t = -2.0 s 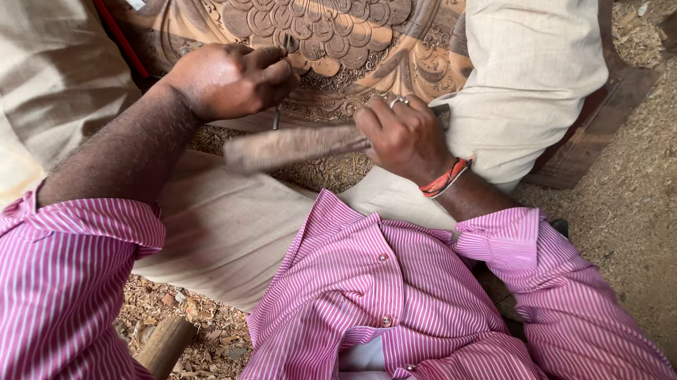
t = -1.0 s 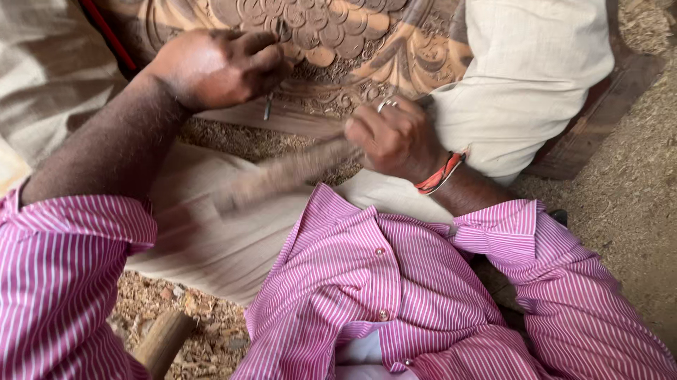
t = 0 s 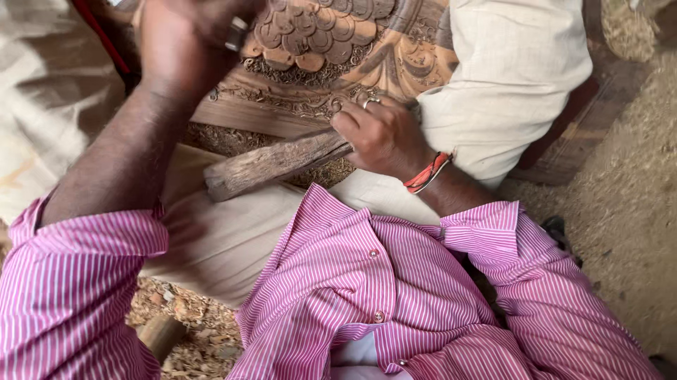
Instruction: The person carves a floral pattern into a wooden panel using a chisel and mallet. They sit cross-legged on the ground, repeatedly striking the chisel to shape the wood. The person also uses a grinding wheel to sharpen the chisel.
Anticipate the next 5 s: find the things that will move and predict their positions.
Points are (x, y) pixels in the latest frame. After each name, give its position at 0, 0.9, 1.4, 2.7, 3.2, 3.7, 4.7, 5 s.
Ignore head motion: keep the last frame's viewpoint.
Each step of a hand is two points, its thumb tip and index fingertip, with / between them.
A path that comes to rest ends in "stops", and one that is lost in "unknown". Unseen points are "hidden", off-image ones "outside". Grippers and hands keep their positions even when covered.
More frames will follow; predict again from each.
wooden stick mallet: (309, 150) (307, 151) (307, 154) (315, 147) (321, 142) (332, 163) (315, 157) (316, 161)
thin metal chisel: hidden (286, 83) (287, 85) (282, 89) (281, 87) (283, 86) (263, 62) (307, 90)
right hand: (352, 124)/(346, 118) (345, 134)/(339, 119) (344, 137)/(337, 122) (337, 125)/(359, 124) (347, 120)/(360, 123) (340, 126)/(364, 127) (351, 118)/(349, 124) (350, 126)/(347, 128)

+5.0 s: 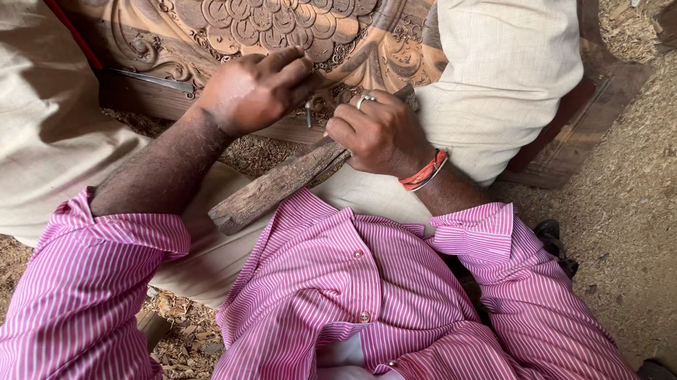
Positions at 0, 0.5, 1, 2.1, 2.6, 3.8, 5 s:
wooden stick mallet: (312, 161) (313, 108) (440, 87) (472, 68) (390, 124) (390, 143) (373, 132)
thin metal chisel: (305, 90) (257, 44) outside (323, 134) (310, 85) (306, 79) (310, 75)
left hand: (298, 86)/(320, 74) (268, 58)/(277, 34) outside (317, 134)/(312, 122) (306, 92)/(327, 69) (302, 87)/(328, 63) (299, 90)/(321, 73)
right hand: (347, 128)/(344, 129) (342, 130)/(355, 102) (387, 150)/(385, 143) (453, 55)/(493, 34) (416, 102)/(410, 82) (403, 109)/(407, 92) (383, 82)/(402, 82)

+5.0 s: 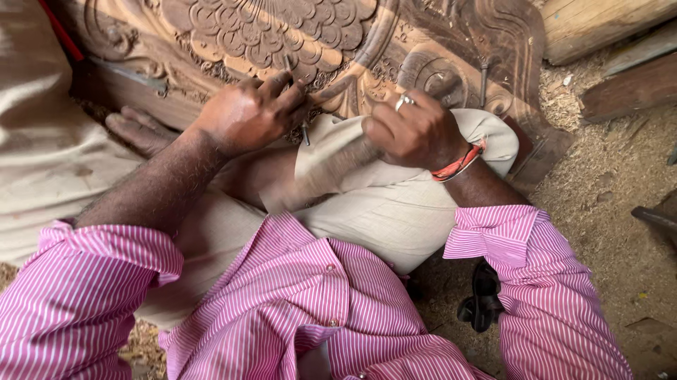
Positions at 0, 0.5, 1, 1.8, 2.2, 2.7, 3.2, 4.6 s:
wooden stick mallet: (351, 156) (342, 138) (342, 136) (347, 145) (351, 155) (351, 157) (367, 163) (369, 146)
thin metal chisel: (297, 101) (287, 98) (285, 96) (253, 50) (322, 103) (322, 94) (322, 91) (317, 90)
left hand: (286, 113)/(308, 101) (278, 112)/(296, 99) (279, 109)/(305, 96) (247, 44)/(277, 31) (327, 112)/(339, 90) (316, 105)/(336, 79) (313, 103)/(335, 77) (307, 103)/(328, 83)
right hand: (365, 115)/(379, 118) (358, 111)/(371, 119) (354, 116)/(369, 123) (366, 108)/(374, 116) (369, 118)/(374, 126) (369, 121)/(370, 124) (373, 117)/(385, 120) (373, 106)/(395, 108)

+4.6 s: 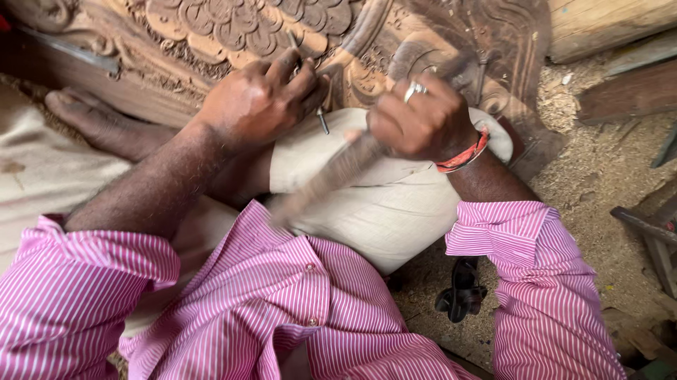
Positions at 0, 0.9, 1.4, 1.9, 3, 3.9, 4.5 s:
wooden stick mallet: (362, 151) (357, 160) (349, 149) (478, 46) (476, 100) (416, 122) (438, 127)
thin metal chisel: (309, 84) (307, 87) (304, 84) hidden (363, 80) (369, 84) (369, 74)
left hand: (297, 98)/(320, 78) (302, 100)/(331, 72) (304, 100)/(338, 72) (249, 5)/(242, 15) (381, 86)/(376, 73) (385, 99)/(374, 75) (375, 84)/(371, 69)
right hand: (368, 109)/(391, 112) (361, 107)/(384, 121) (359, 99)/(377, 111) (454, 44)/(462, 27) (456, 119)/(455, 89) (408, 141)/(424, 120) (416, 139)/(418, 118)

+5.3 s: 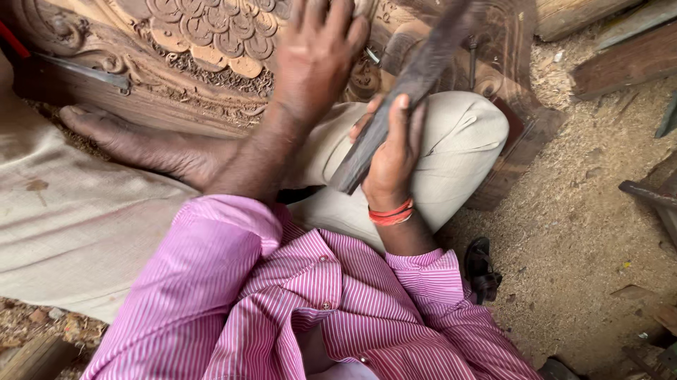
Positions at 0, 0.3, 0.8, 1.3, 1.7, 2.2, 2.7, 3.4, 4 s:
wooden stick mallet: (407, 90) (448, 84) (471, 70) (460, 55) (441, 58) (428, 58) (422, 64) (432, 80) (428, 78)
thin metal chisel: (344, 34) (360, 66) (372, 27) (373, 13) (373, 7) (373, 3) (372, 11) outside outside
left hand: (351, 40)/(352, 19) (355, 77)/(364, 60) (377, 34)/(380, 19) (382, 19)/(380, 6) (381, 13)/outside (379, 15)/outside (377, 15)/outside outside (328, 4)/(335, 3)
right hand: (408, 101)/(399, 84) (443, 90)/(425, 82) (479, 87)/(455, 69) (463, 76)/(446, 58) (431, 74)/(444, 46) (430, 73)/(445, 47) (432, 72)/(428, 55) (430, 76)/(426, 62) (434, 82)/(414, 70)

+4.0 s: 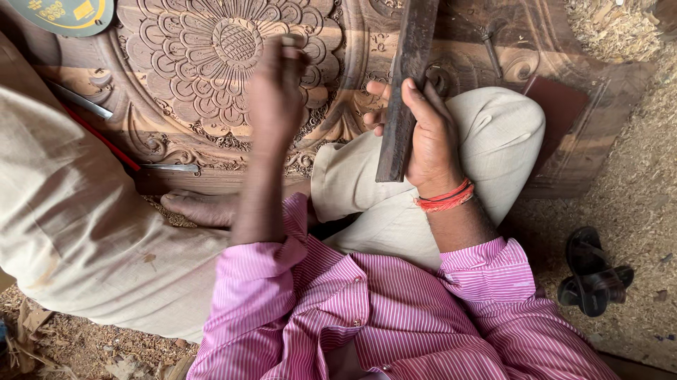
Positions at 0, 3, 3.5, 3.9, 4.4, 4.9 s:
wooden stick mallet: (408, 79) (440, 65) (397, 76) (413, 67) (442, 66) (430, 68)
thin metal chisel: (288, 44) hidden hidden hidden (352, 51) (353, 45)
right hand: (412, 83)/(394, 74) (409, 89)/(452, 54) (390, 92)/(422, 54) (402, 86)/(436, 49) (438, 83)/(474, 50) (406, 97)/(457, 61)

